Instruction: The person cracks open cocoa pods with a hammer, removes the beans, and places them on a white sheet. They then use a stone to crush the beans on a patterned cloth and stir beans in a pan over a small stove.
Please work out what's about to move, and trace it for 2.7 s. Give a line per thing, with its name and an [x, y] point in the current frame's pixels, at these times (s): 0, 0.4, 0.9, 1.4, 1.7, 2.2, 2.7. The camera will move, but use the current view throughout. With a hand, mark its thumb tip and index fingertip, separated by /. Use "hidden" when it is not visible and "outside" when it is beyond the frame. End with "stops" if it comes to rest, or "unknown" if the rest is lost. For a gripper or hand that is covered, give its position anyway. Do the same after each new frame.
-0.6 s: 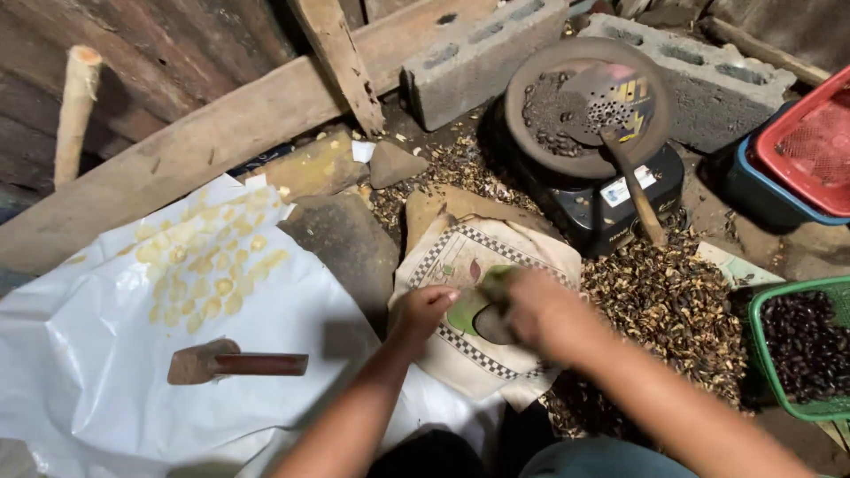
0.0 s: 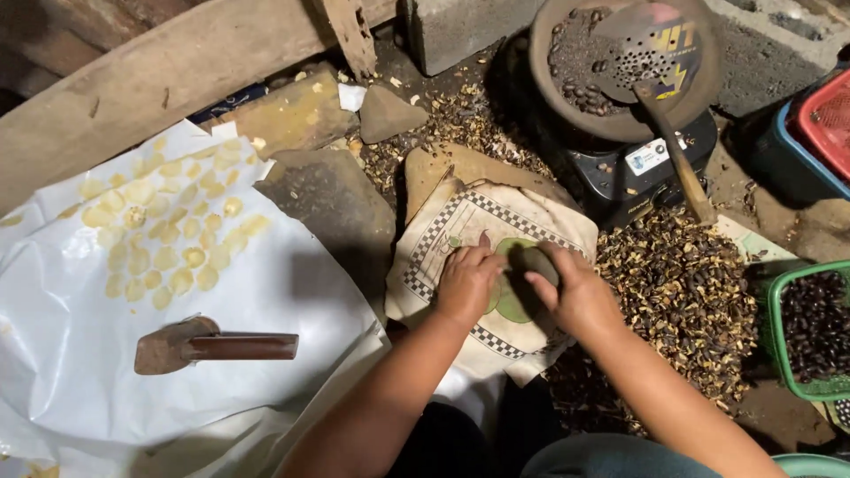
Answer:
round grey stone: [538, 268] [573, 245] [543, 262] [530, 253] [529, 250] [556, 250] [558, 258]
left hand: [501, 272]/[504, 262] [494, 270]/[500, 260] [508, 269]/[503, 259] [490, 265]/[491, 258] [492, 265]/[493, 259] [485, 253]/[489, 247] [541, 170]/[542, 163]
right hand: [532, 285]/[541, 252] [557, 251]/[568, 222] [538, 272]/[549, 249] [524, 261]/[529, 233] [523, 254]/[530, 234] [551, 269]/[560, 233] [539, 282]/[549, 234]

